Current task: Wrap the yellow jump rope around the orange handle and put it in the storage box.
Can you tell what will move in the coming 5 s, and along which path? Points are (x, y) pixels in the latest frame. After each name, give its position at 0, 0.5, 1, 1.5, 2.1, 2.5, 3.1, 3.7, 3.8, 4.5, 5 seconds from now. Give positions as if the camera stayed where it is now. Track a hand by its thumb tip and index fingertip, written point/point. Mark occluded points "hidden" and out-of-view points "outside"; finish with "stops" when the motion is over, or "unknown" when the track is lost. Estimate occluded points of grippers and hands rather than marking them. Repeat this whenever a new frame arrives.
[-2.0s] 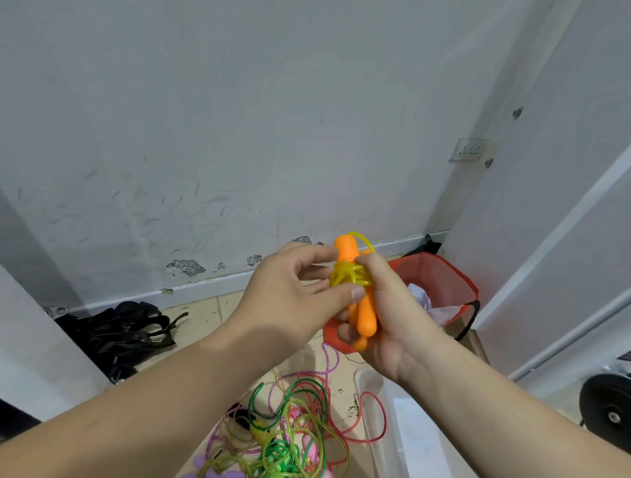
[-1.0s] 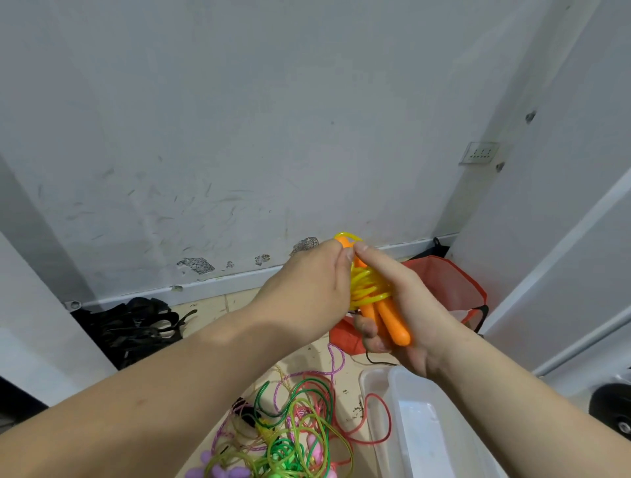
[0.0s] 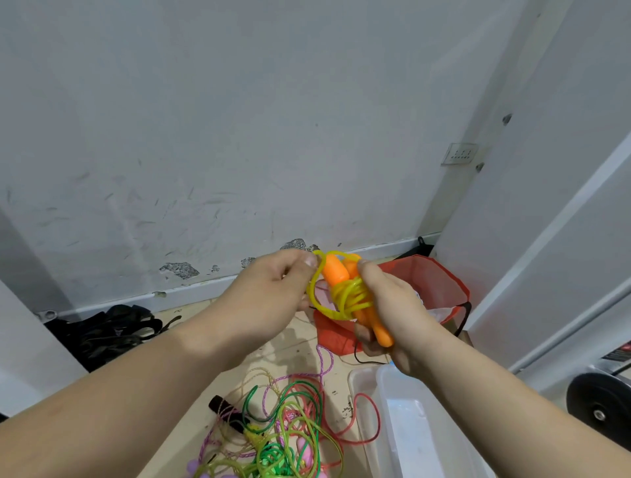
yellow jump rope with orange handles: (349, 295) (350, 295) (339, 288) (328, 273) (335, 265) (340, 269) (336, 269) (343, 274) (342, 276) (335, 289) (337, 290)
left hand: (312, 256)/(332, 273) (333, 291)/(341, 280) (339, 294)/(336, 271) (313, 253)/(323, 250) (322, 252)/(332, 235) (331, 261)/(346, 246) (322, 261)/(338, 246) (329, 263)/(344, 253) (329, 264)/(343, 255) (334, 263)/(347, 265) (340, 276)/(348, 278)
right hand: (358, 261)/(350, 288) (354, 264)/(346, 290) (344, 266)/(323, 264) (341, 256)/(320, 243) (345, 253)/(348, 255) (350, 252)/(344, 264) (338, 263)/(343, 262) (352, 261)/(348, 264) (355, 261)/(346, 267) (346, 268)/(327, 275) (342, 265)/(350, 277)

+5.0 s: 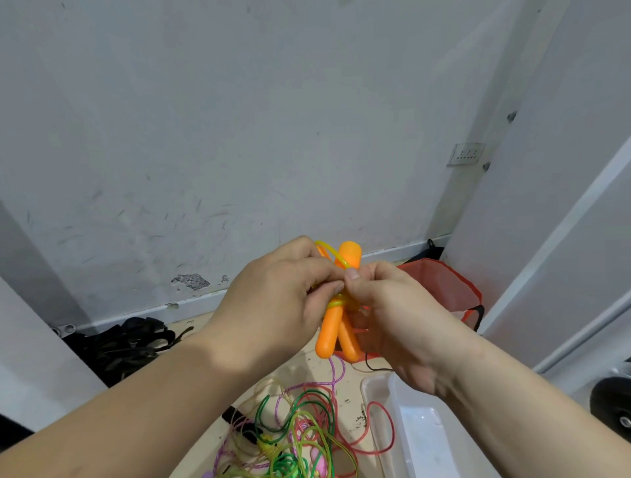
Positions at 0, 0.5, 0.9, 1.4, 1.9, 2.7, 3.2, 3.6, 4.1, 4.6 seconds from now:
yellow jump rope with orange handles: (338, 298) (337, 304) (336, 309) (332, 322) (331, 318) (336, 324) (341, 310) (336, 310) (340, 318) (343, 334)
left hand: (340, 284)/(349, 286) (332, 300)/(331, 290) (336, 307)/(325, 295) (325, 300)/(325, 298) (324, 296)/(322, 290) (326, 301)/(319, 293) (323, 296)/(332, 292) (313, 299)/(325, 302) (321, 307)/(322, 316) (324, 317)/(315, 323)
right hand: (343, 273)/(352, 284) (330, 301)/(336, 295) (340, 311)/(337, 299) (332, 300)/(333, 297) (328, 313)/(328, 294) (329, 301)/(325, 295) (341, 295)/(340, 291) (332, 300)/(335, 296) (334, 317)/(335, 309) (337, 319)/(338, 314)

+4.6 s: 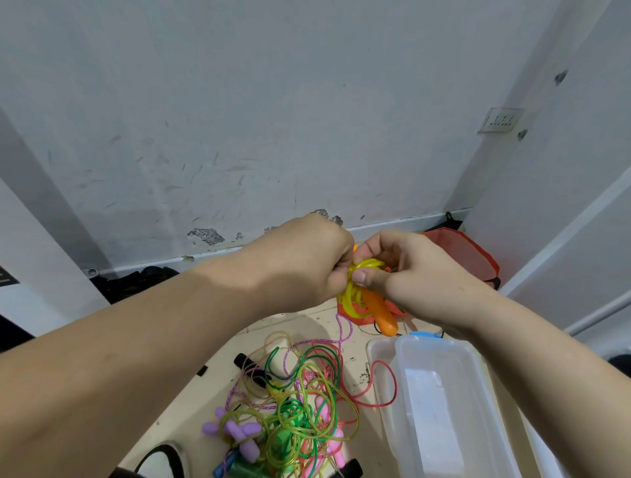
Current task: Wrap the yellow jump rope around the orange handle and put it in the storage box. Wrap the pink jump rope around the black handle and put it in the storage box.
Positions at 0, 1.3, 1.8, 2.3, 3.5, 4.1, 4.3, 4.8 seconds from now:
yellow jump rope with orange handles: (363, 286) (404, 279) (460, 374) (414, 392) (416, 397) stops
pink jump rope with black and yellow handles: (301, 369) (301, 369) (301, 369) (301, 369) (330, 430) (389, 264) (384, 265) (352, 300)
left hand: (346, 267)/(336, 272) (375, 279)/(386, 268) (406, 387)/(411, 378) (367, 412)/(371, 406) (337, 427)/(332, 414) (318, 264)/(312, 268) (323, 224)/(336, 241) (341, 207)/(354, 213)
right hand: (357, 271)/(359, 266) (391, 264)/(371, 263) (448, 369)/(460, 366) (414, 373)/(420, 374) (335, 445)/(328, 423) (366, 258)/(365, 264) (358, 281)/(367, 265) (310, 301)/(310, 296)

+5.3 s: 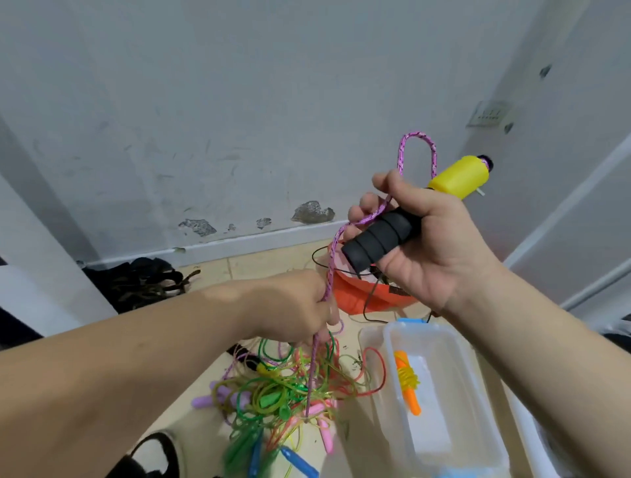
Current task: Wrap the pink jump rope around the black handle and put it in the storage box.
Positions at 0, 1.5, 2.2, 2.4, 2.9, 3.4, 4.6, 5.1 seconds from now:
pink jump rope with black and yellow handles: (414, 215) (370, 254) (395, 232) (386, 244) (372, 239) (421, 210) (394, 211) (370, 219)
left hand: (328, 305)/(326, 324) (310, 184)/(316, 190) (384, 276)/(364, 285) (370, 280)/(342, 283) (356, 270)/(325, 276) (328, 326)/(330, 318) (333, 264)/(331, 281) (302, 215)/(311, 205)
right hand: (379, 180)/(371, 184) (327, 253)/(331, 262) (403, 174)/(373, 217) (418, 200)/(385, 220) (405, 194)/(373, 216) (391, 180)/(389, 211) (353, 198)/(340, 215) (327, 222)/(328, 227)

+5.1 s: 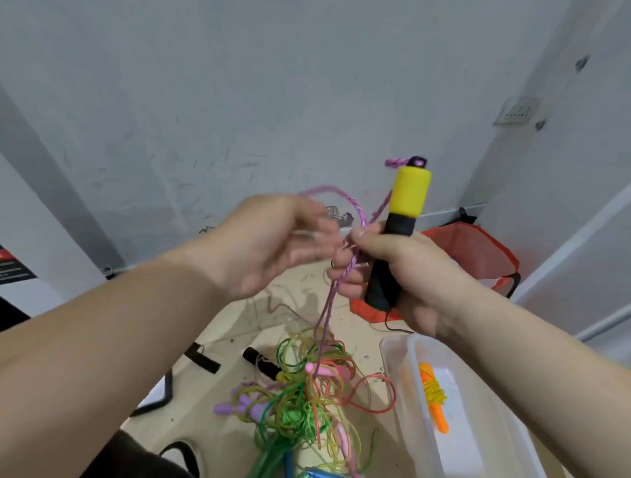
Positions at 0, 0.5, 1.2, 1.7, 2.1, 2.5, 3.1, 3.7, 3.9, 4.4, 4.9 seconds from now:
pink jump rope with black and yellow handles: (398, 232) (396, 239) (434, 205) (363, 265) (408, 212) (425, 220) (452, 217) (408, 232) (399, 237) (406, 238) (402, 244)
tangled bunch of colorful jump ropes: (301, 402) (301, 402) (306, 397) (300, 374) (302, 354) (322, 389) (328, 419) (320, 415) (323, 414) (322, 414) (320, 399)
left hand: (324, 226)/(334, 216) (307, 198)/(321, 204) (330, 272)/(330, 290) (295, 177)/(311, 176) (321, 255)/(334, 245) (338, 333)/(324, 327) (391, 331)/(362, 326) (366, 284)/(352, 289) (361, 290)/(364, 284) (352, 310)/(339, 286) (361, 252)/(363, 263)
right hand: (350, 233)/(351, 239) (350, 239)/(342, 243) (391, 180)/(377, 184) (323, 280)/(323, 284) (354, 216)/(357, 225) (374, 219)/(376, 225) (399, 214)/(404, 220) (363, 247)/(363, 253) (373, 255)/(384, 266) (371, 240)/(382, 254) (372, 244)/(376, 252)

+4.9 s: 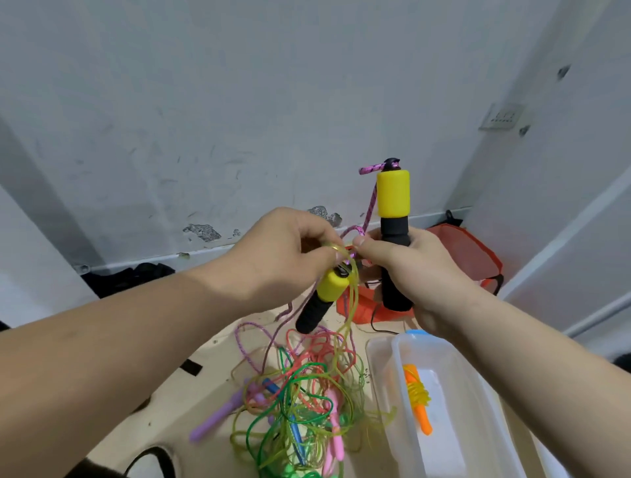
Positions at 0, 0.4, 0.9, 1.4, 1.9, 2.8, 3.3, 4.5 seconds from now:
pink jump rope with black and yellow handles: (385, 241) (392, 234) (381, 243) (392, 284) (365, 291) (374, 274) (376, 266) (360, 283)
tangled bunch of colorful jump ropes: (299, 401) (300, 414) stops
left hand: (343, 250)/(344, 261) (362, 307)/(336, 307) (344, 269)/(342, 223) (367, 285)/(355, 295) (299, 195)/(311, 197) (334, 231)/(327, 243) (341, 221)/(334, 254) (318, 306)/(320, 306)
right hand: (355, 241)/(359, 250) (358, 232)/(358, 244) (339, 251)/(347, 260) (368, 241)/(359, 259) (339, 288)/(311, 291) (351, 259)/(332, 279) (354, 255)/(341, 271) (355, 308)/(359, 270)

